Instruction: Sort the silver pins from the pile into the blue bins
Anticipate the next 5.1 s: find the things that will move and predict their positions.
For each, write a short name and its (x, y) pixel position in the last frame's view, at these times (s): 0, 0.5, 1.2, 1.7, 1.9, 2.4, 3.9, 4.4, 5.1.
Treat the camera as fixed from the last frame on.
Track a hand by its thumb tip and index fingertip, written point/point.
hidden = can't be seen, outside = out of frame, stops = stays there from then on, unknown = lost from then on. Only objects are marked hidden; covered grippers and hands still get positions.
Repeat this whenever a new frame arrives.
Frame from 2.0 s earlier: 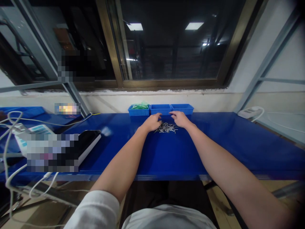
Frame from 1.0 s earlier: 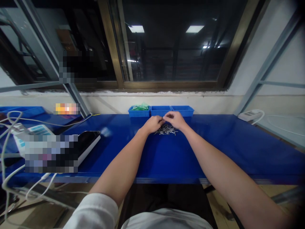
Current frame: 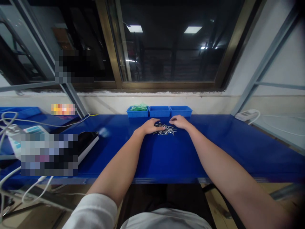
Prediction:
silver pin: hidden hidden hidden hidden (165, 123) (169, 121) (163, 108) hidden hidden
left hand: (163, 129)/(161, 121) (170, 132)/(165, 123) (168, 132)/(164, 125) (169, 132)/(164, 124) (169, 132)/(164, 124) (169, 128)/(163, 118) (154, 117)/(155, 115) (165, 133)/(161, 121) (167, 132)/(161, 121)
right hand: (169, 121)/(169, 121) (166, 126)/(166, 125) (166, 124)/(165, 123) (165, 124)/(166, 125) (164, 123)/(165, 124) (168, 117)/(168, 117) (170, 106)/(166, 106) (166, 125)/(165, 125) (166, 125)/(164, 125)

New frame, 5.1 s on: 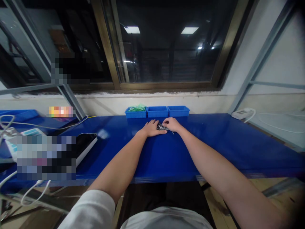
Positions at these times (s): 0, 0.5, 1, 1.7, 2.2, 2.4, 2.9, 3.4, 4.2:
left hand: (165, 132)/(160, 121) (161, 122)/(161, 123) (155, 116)/(153, 113) (159, 123)/(156, 117) (166, 133)/(161, 122) (166, 132)/(161, 121) (164, 120)/(163, 123) (159, 116)/(159, 117) (164, 131)/(160, 120)
right hand: (164, 125)/(163, 125) (164, 120)/(163, 121) (164, 118)/(167, 123) (165, 121)/(165, 120) (164, 125)/(163, 126) (163, 122)/(163, 124) (163, 115)/(163, 117) (164, 117)/(168, 124) (171, 122)/(170, 122)

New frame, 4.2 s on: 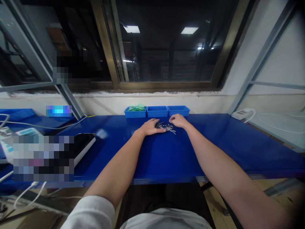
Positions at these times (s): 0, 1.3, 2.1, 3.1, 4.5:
left hand: (164, 131)/(160, 120) (164, 124)/(163, 123) (159, 121)/(157, 122) (166, 132)/(159, 121) (158, 119)/(158, 118)
right hand: (170, 122)/(169, 122) (165, 120)/(165, 122) (170, 112)/(170, 119) (166, 125)/(166, 126) (181, 105)/(176, 106)

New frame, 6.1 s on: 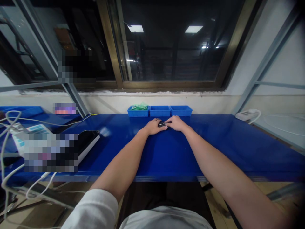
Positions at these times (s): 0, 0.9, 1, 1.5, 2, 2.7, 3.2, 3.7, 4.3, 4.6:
silver pin: hidden hidden hidden hidden hidden (169, 124) (169, 124) (166, 123) (164, 120) (170, 120)
left hand: (167, 128)/(162, 121) (163, 119)/(163, 119) (162, 118)/(163, 119) (163, 118)/(162, 116) (159, 119)/(159, 118) (166, 132)/(161, 120) (167, 130)/(161, 120) (166, 127)/(161, 118) (162, 121)/(162, 123) (162, 120)/(161, 118)
right hand: (166, 124)/(164, 124) (166, 114)/(168, 123) (165, 114)/(167, 123) (168, 112)/(169, 116) (181, 105)/(174, 108) (168, 125)/(169, 125) (167, 126)/(168, 125) (167, 123)/(167, 124) (164, 119)/(165, 119) (177, 108)/(172, 118)

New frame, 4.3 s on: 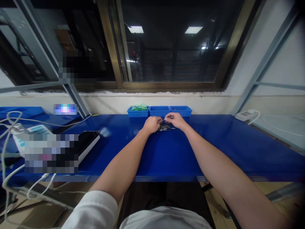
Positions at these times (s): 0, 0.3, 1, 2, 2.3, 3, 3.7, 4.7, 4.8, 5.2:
silver pin: (163, 120) (170, 121) hidden hidden hidden hidden hidden hidden hidden hidden
left hand: (162, 121)/(162, 124) (162, 120)/(161, 119) (165, 129)/(160, 120) (165, 123)/(164, 123) (162, 120)/(161, 124) (161, 119)/(160, 121) (167, 131)/(161, 120) (164, 122)/(164, 119) (162, 120)/(163, 120) (161, 119)/(162, 120)
right hand: (164, 119)/(165, 120) (177, 108)/(172, 119) (172, 120)/(172, 121) (166, 121)/(166, 124) (164, 118)/(164, 119) (183, 105)/(176, 108) (168, 124)/(168, 124) (165, 119)/(164, 121) (164, 118)/(164, 120) (164, 116)/(165, 120)

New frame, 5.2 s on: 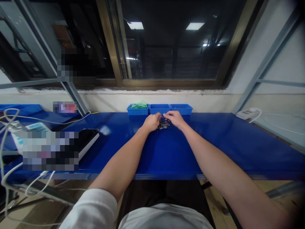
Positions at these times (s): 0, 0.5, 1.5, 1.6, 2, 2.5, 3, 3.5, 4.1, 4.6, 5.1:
silver pin: (163, 116) (171, 112) hidden hidden hidden hidden hidden hidden hidden hidden hidden
silver pin: hidden hidden hidden hidden (166, 122) (161, 117) (167, 120) hidden hidden hidden hidden
left hand: (161, 116)/(162, 118) (158, 112)/(160, 111) (167, 128)/(159, 117) (167, 128)/(159, 117) (166, 126)/(161, 117) (159, 115)/(160, 116) (156, 112)/(156, 115) (159, 116)/(156, 114) (165, 128)/(160, 118) (161, 118)/(162, 118) (161, 117)/(161, 120)
right hand: (164, 114)/(165, 118) (180, 104)/(173, 111) (168, 122)/(167, 123) (168, 123)/(167, 124) (167, 122)/(168, 124) (163, 117)/(164, 117) (168, 113)/(170, 118) (176, 112)/(179, 107) (168, 123)/(168, 123) (165, 118)/(165, 119) (168, 114)/(167, 116)

